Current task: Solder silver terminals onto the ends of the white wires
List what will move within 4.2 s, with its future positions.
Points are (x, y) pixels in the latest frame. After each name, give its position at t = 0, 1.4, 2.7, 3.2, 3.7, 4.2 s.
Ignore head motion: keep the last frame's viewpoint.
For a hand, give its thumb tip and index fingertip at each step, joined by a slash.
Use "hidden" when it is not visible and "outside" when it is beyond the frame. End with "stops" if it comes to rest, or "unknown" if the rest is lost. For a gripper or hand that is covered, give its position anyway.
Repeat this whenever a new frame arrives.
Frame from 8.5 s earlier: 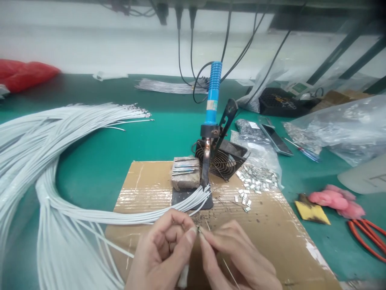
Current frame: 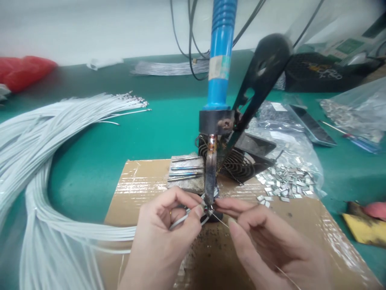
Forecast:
thin solder wire: (228, 226) (228, 229) (249, 246) stops
left hand: (207, 212)/(199, 217) (208, 212)/(200, 217) (209, 213)/(202, 219) (208, 211)/(202, 219) (208, 214)/(203, 222) (217, 202)/(204, 203)
right hand: (229, 219)/(234, 242) (226, 220)/(232, 244) (224, 221)/(231, 239) (224, 219)/(229, 241) (222, 221)/(225, 237) (222, 221)/(229, 244)

